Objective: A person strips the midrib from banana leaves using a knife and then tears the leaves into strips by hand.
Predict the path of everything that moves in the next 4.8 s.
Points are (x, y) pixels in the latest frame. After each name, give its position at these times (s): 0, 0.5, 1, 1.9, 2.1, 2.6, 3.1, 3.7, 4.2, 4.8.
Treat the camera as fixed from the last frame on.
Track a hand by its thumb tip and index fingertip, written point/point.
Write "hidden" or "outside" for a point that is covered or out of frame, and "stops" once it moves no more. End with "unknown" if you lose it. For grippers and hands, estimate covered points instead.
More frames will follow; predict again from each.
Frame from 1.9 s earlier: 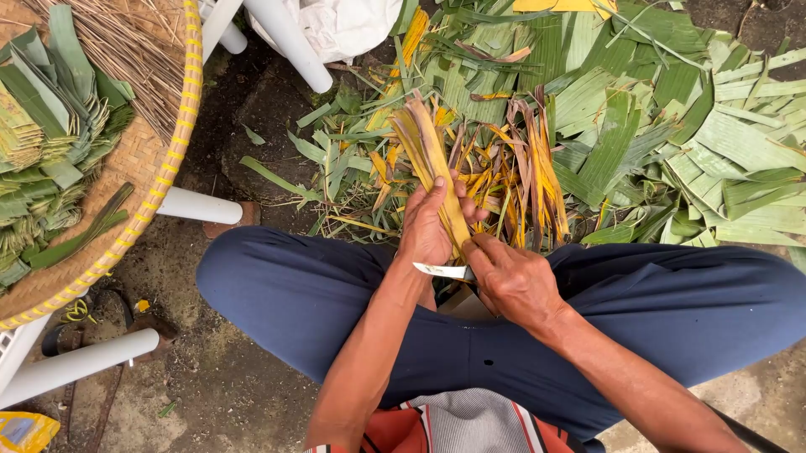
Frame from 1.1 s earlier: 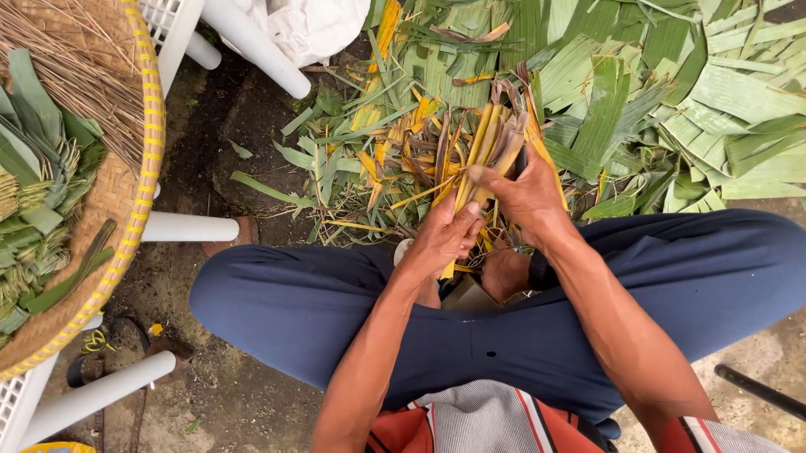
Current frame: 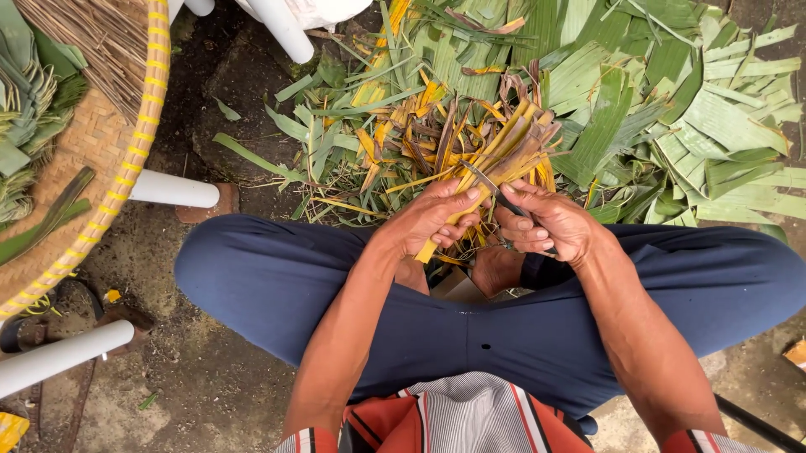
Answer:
small knife with dark handle: (504, 201) (441, 242) (457, 225) (485, 248) (483, 237) (495, 233) (528, 193) (451, 224) (518, 192) (483, 218)
bundle of yellow-brown leaf strips: (491, 174) (413, 165) (414, 164) (427, 151) (417, 147) (416, 141) (448, 137) (413, 147) (427, 122) (418, 134)
left hand: (476, 190)/(484, 194) (409, 159)/(424, 162) (412, 158)/(422, 161) (427, 143)/(441, 131) (414, 138)/(430, 125) (416, 136)/(431, 121) (448, 156)/(465, 153) (412, 144)/(427, 143) (440, 148)/(440, 128) (423, 137)/(422, 140)
right hand: (512, 188)/(503, 181) (428, 251)/(429, 218) (436, 244)/(444, 220) (468, 251)/(473, 229) (469, 245)/(473, 226) (489, 238)/(485, 223) (533, 176)/(490, 161) (445, 228)/(443, 198) (484, 197)/(483, 190) (459, 219)/(454, 217)

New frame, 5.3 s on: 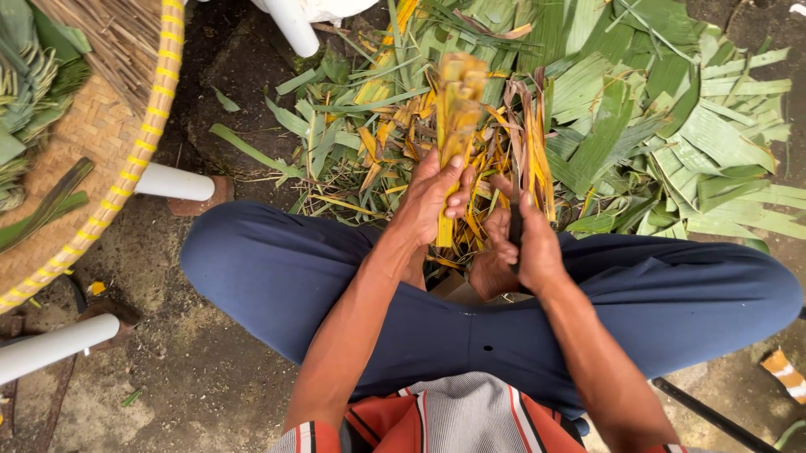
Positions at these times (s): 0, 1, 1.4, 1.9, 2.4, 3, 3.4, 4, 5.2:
small knife with dark handle: (515, 214) (511, 197) (496, 175) (491, 179) (486, 184) (486, 163) (492, 179) (496, 184) (494, 192)
bundle of yellow-brown leaf strips: (453, 145) (492, 175) (485, 173) (452, 204) (455, 190) (445, 179) (450, 183) (457, 186) (466, 198)
left hand: (458, 157)/(469, 148) (481, 189)/(481, 178) (480, 180)/(484, 179) (465, 173)/(477, 195) (471, 193)/(467, 201) (456, 170)/(451, 181) (464, 187)/(462, 187) (471, 195)/(470, 188) (482, 214)/(461, 203)
right hand: (533, 194)/(495, 179) (521, 181)/(514, 184) (511, 177)/(505, 185) (497, 190)/(464, 163) (488, 195)/(477, 162) (462, 204)/(452, 198) (459, 217)/(451, 212) (501, 193)/(506, 162) (503, 199)/(513, 198)

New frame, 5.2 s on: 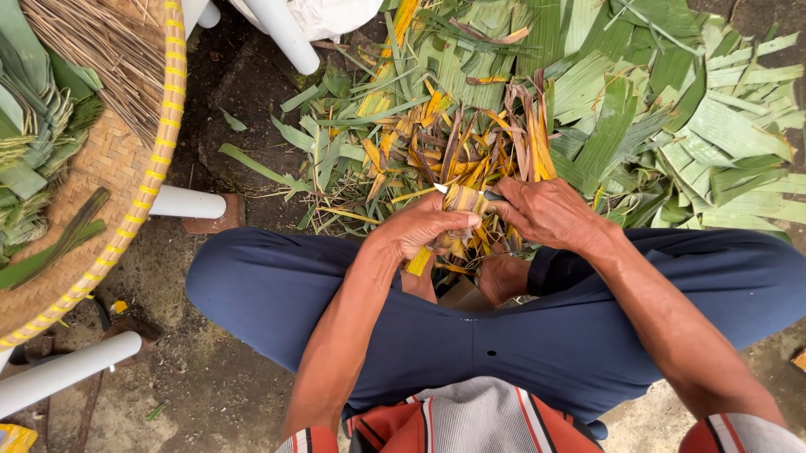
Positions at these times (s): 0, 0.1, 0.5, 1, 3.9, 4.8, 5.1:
small knife with dark handle: (489, 196) (488, 193) (489, 193) (564, 99) (680, 99) (585, 162) (484, 158)
bundle of yellow-brown leaf strips: (460, 205) (461, 204) (465, 208) (447, 238) (352, 196) stops
left hand: (477, 220)/(457, 210) (479, 221)/(457, 210) (477, 221)/(467, 217) (450, 250)/(461, 240) (182, 89)/(186, 57) (358, 107)/(343, 91) (347, 91)/(327, 69)
right hand: (497, 203)/(509, 201) (498, 199)/(509, 201) (498, 200)/(511, 197) (565, 126)/(563, 130) (672, 117)/(683, 126) (586, 184)/(588, 186) (485, 179)/(491, 176)

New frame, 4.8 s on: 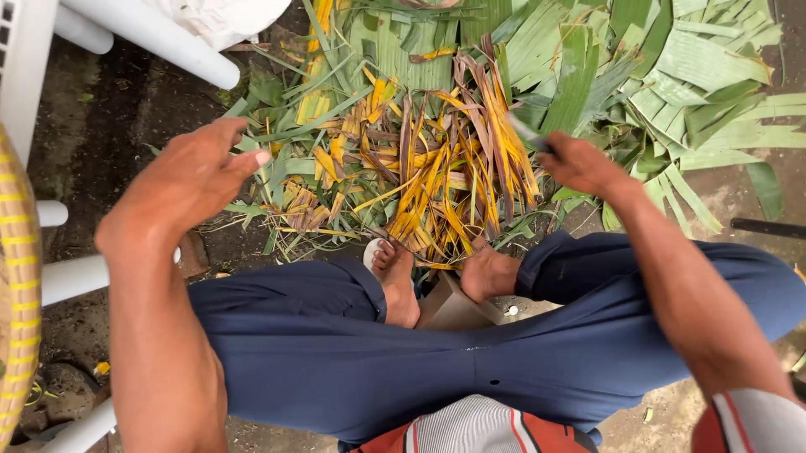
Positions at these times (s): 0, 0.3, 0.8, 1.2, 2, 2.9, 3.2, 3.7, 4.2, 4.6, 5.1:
small knife with dark handle: (535, 141) (433, 144) (400, 146) (400, 146) (400, 146) (400, 146) hidden hidden hidden hidden hidden
heap of long yellow leaf scraps: (476, 157) (476, 157) (485, 144) (460, 179) (450, 179) (450, 179) (450, 179) (450, 195) (431, 192) stops
large split green banana leaf: (447, 28) (447, 28) (447, 28) (447, 28) (447, 28) (447, 28) (447, 28) (447, 28) (447, 28) (474, 28) (486, 27)
left hand: (254, 158)/(235, 138) (233, 145)/(207, 117) (231, 154)/(205, 130) (233, 161)/(208, 132) (231, 168)/(201, 137) (285, 158)/(263, 134) (367, 148)/(361, 131) (418, 178)/(409, 169) (401, 99)/(400, 96) (411, 122)/(420, 99) (399, 91)/(402, 76)
right hand: (544, 158)/(547, 157) (442, 162)/(447, 157) (463, 102)/(491, 83) (400, 168)/(426, 148) (550, 139)/(569, 145) (563, 140)/(577, 144) (516, 123)/(528, 115) (497, 144)/(497, 115) (483, 162)/(489, 162) (469, 127)/(479, 151) (497, 126)/(504, 146)

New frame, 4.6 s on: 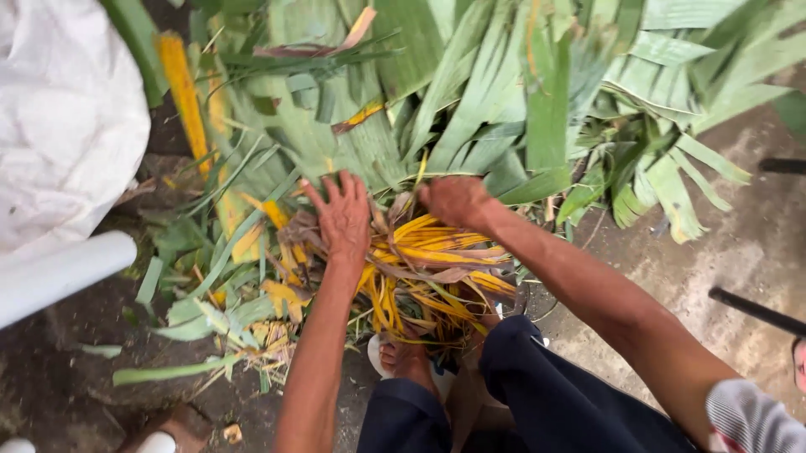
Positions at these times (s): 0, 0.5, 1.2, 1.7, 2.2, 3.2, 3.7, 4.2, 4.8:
large split green banana leaf: (378, 94) (391, 84) (410, 73) (411, 52) (328, 92) (330, 114) (350, 120) (365, 87) (348, 118)
left hand: (352, 208)/(351, 178) (323, 188)/(318, 173) (294, 97)/(296, 92) (274, 57)/(292, 30) (84, 39)/(68, 101) (86, 215)/(79, 231) outside (126, 236)/(139, 209) (238, 278)/(235, 282)
right hand: (421, 195)/(442, 210) (453, 184)/(469, 192) (428, 171)/(467, 100) (450, 127)/(481, 54) (492, 69)/(507, 9) unknown

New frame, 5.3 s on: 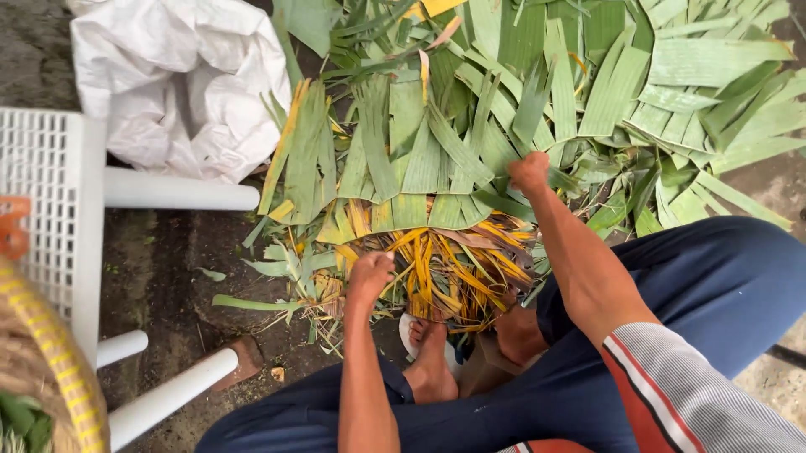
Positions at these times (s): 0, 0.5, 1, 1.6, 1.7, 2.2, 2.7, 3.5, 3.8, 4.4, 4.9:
large split green banana leaf: (422, 138) (390, 159) stops
green banana leaf piece: (531, 107) (471, 135) (441, 216) (427, 230) (426, 230) (515, 205) (537, 210) (459, 224) (471, 209) (472, 229) (450, 241)
left hand: (387, 254)/(389, 256) (425, 238)/(469, 240) (412, 251)/(428, 235) (407, 257)/(435, 239) (409, 253)/(435, 237) (456, 256)/(482, 258) (410, 257)/(478, 243) (424, 247)/(413, 252) (420, 248)/(423, 240) (399, 258)/(410, 247) (401, 263)/(408, 245)
right hand: (521, 163)/(518, 171) (492, 152)/(479, 169) (468, 237)/(464, 245) (494, 217)/(475, 240) (494, 218)/(471, 236) (513, 216)/(501, 208) (544, 196)/(497, 190) (477, 237)/(458, 242) (453, 243)/(435, 241) (468, 235)/(461, 236) (447, 268)/(450, 255)

